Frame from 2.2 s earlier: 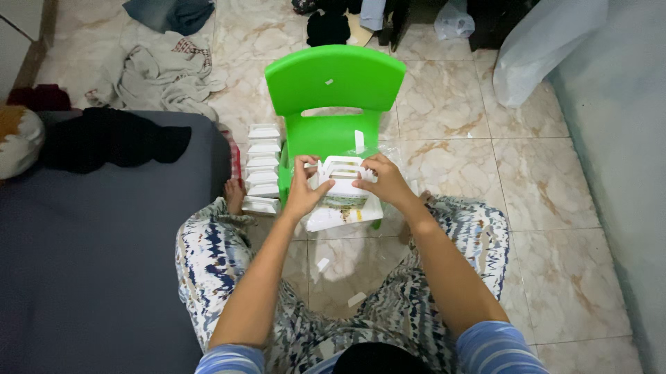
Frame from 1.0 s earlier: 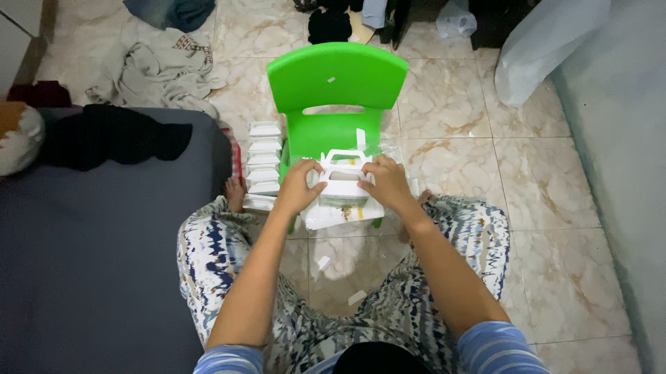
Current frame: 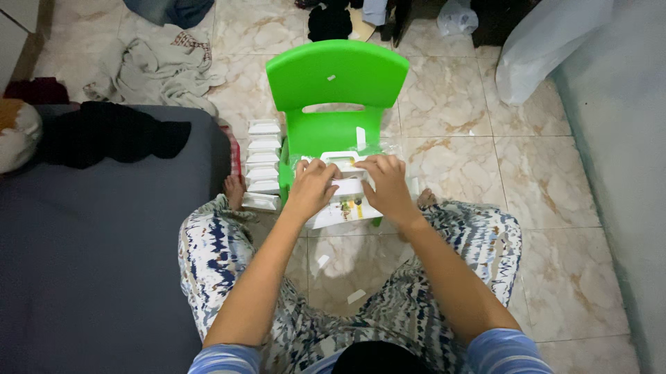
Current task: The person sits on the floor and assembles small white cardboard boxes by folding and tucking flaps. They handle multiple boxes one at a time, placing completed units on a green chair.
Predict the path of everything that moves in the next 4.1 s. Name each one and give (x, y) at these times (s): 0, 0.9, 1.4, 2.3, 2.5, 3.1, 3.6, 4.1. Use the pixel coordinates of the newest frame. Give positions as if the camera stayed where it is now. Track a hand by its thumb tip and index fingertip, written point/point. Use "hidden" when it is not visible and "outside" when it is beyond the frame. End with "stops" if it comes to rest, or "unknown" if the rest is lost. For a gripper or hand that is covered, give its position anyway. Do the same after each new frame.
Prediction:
left hand: (337, 189)/(337, 176) (338, 185)/(343, 181) (340, 184)/(343, 180) (333, 199)/(339, 179) (327, 196)/(331, 174) (328, 193)/(331, 181) (326, 192)/(330, 183) (329, 193)/(326, 157)
right hand: (363, 184)/(357, 166) (359, 182)/(353, 177) (355, 182)/(349, 179) (360, 196)/(356, 182) (355, 197)/(350, 176) (355, 188)/(345, 177) (356, 190)/(344, 180) (352, 190)/(345, 166)

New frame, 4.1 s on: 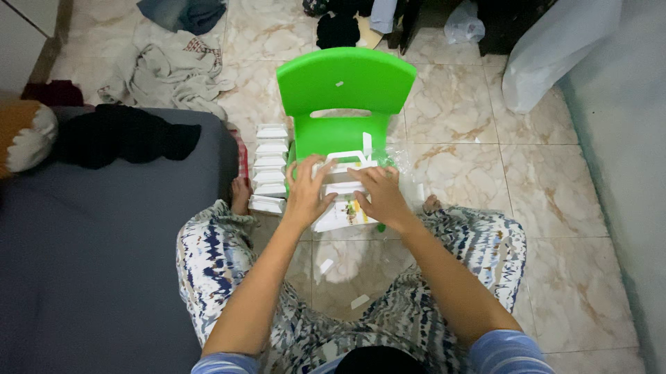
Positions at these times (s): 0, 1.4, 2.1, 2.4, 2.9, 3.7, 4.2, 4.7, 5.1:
left hand: (334, 198)/(332, 162) (333, 186)/(329, 182) (330, 183)/(333, 178) (331, 187)/(323, 166) (324, 181)/(324, 179) (320, 184)/(325, 177) (326, 182)/(330, 177) stops
right hand: (357, 195)/(351, 171) (356, 181)/(357, 179) (341, 184)/(339, 173) (334, 180)/(335, 178) (330, 181)/(333, 179) (333, 180)/(336, 179) (333, 182)/(335, 179) (340, 180)/(340, 178) (351, 161)/(354, 167)

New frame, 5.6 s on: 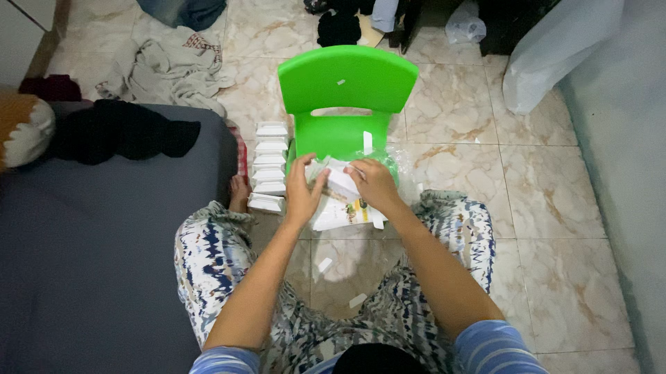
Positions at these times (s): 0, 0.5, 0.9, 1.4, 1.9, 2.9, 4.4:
white cardboard box with handle: (339, 183) (334, 181) (334, 182) (336, 181) (344, 182) (332, 165) (337, 124)
white cardboard box with handle: (266, 205) (266, 205) (266, 205) (266, 205) (266, 205) hidden (309, 202)
left hand: (326, 172)/(313, 158) (323, 172)/(321, 168) (323, 171)/(322, 169) (330, 178)/(332, 167) (332, 176)/(333, 167) (301, 165)/(291, 141) (335, 200)/(326, 182)
right hand: (346, 170)/(347, 167) (334, 172)/(334, 170) (333, 173)/(333, 171) (336, 173)/(336, 171) (345, 173)/(346, 168) (349, 156)/(349, 153) (340, 111)/(339, 108)

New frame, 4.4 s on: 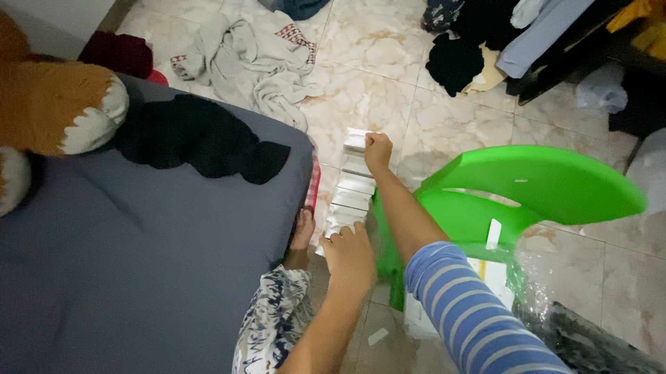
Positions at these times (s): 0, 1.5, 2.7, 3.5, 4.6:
white cardboard box with handle: (358, 141) (294, 155) stops
white cardboard box with handle: (331, 245) (257, 169) (266, 217) (348, 332) (387, 344)
left hand: (362, 250)/(354, 228) (281, 166)/(279, 161) (271, 218)/(269, 218) (343, 335)/(346, 318) (391, 364)/(386, 348)
right hand: (368, 135)/(367, 132) (323, 194)/(319, 189) (345, 219)/(342, 213) (369, 326)/(374, 319) (420, 345)/(428, 329)

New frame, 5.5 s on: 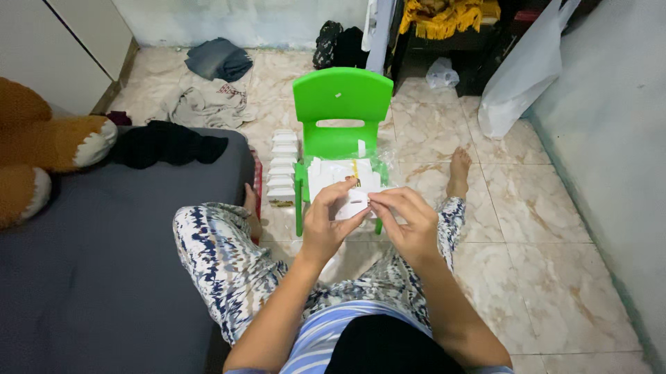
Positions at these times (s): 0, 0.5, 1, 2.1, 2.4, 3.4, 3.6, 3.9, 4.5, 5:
white cardboard box with handle: (353, 208) (358, 212) (357, 210) (342, 209) (340, 212) (363, 217) (363, 216) (363, 216) (359, 234) (351, 222)
left hand: (367, 210)/(347, 187) (352, 193)/(341, 185) (353, 207)/(341, 179) (329, 214)/(310, 183) (320, 217)/(308, 184) (346, 218)/(333, 201) (342, 212)/(332, 196) (337, 208)/(329, 192) (335, 216)/(341, 204) (329, 200)/(334, 194)
right hand: (375, 205)/(373, 194) (369, 202)/(366, 195) (376, 201)/(374, 183) (363, 216)/(360, 208) (367, 224)/(362, 213) (386, 185)/(383, 185) (378, 204)/(378, 190) (376, 204)/(377, 191) (370, 211)/(369, 205) (375, 196)/(379, 190)

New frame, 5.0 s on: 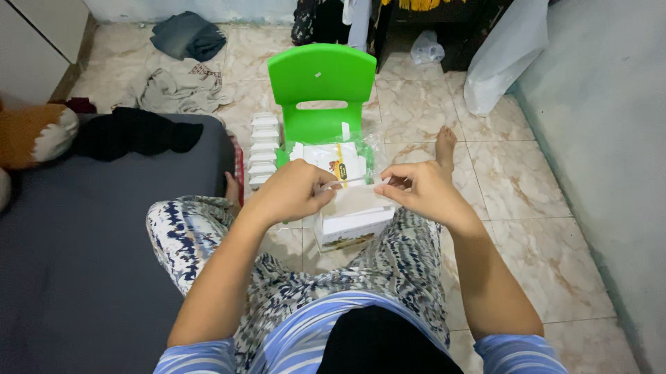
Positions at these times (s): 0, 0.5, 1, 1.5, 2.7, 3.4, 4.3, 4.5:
white cardboard box with handle: (354, 218) (355, 206) (331, 174) (343, 168) (359, 174) (352, 176) stops
left hand: (331, 195)/(336, 189) (345, 218)/(336, 166) (295, 169)/(316, 164) (307, 176)/(322, 167) (357, 200)/(338, 166) (345, 184)/(338, 165) stops
right hand: (378, 191)/(381, 184) (391, 175)/(389, 166) (388, 180)/(386, 157) (344, 199)/(380, 157) (364, 182)/(375, 154) (362, 184)/(367, 167) (352, 186)/(365, 177) (356, 185)/(366, 178)

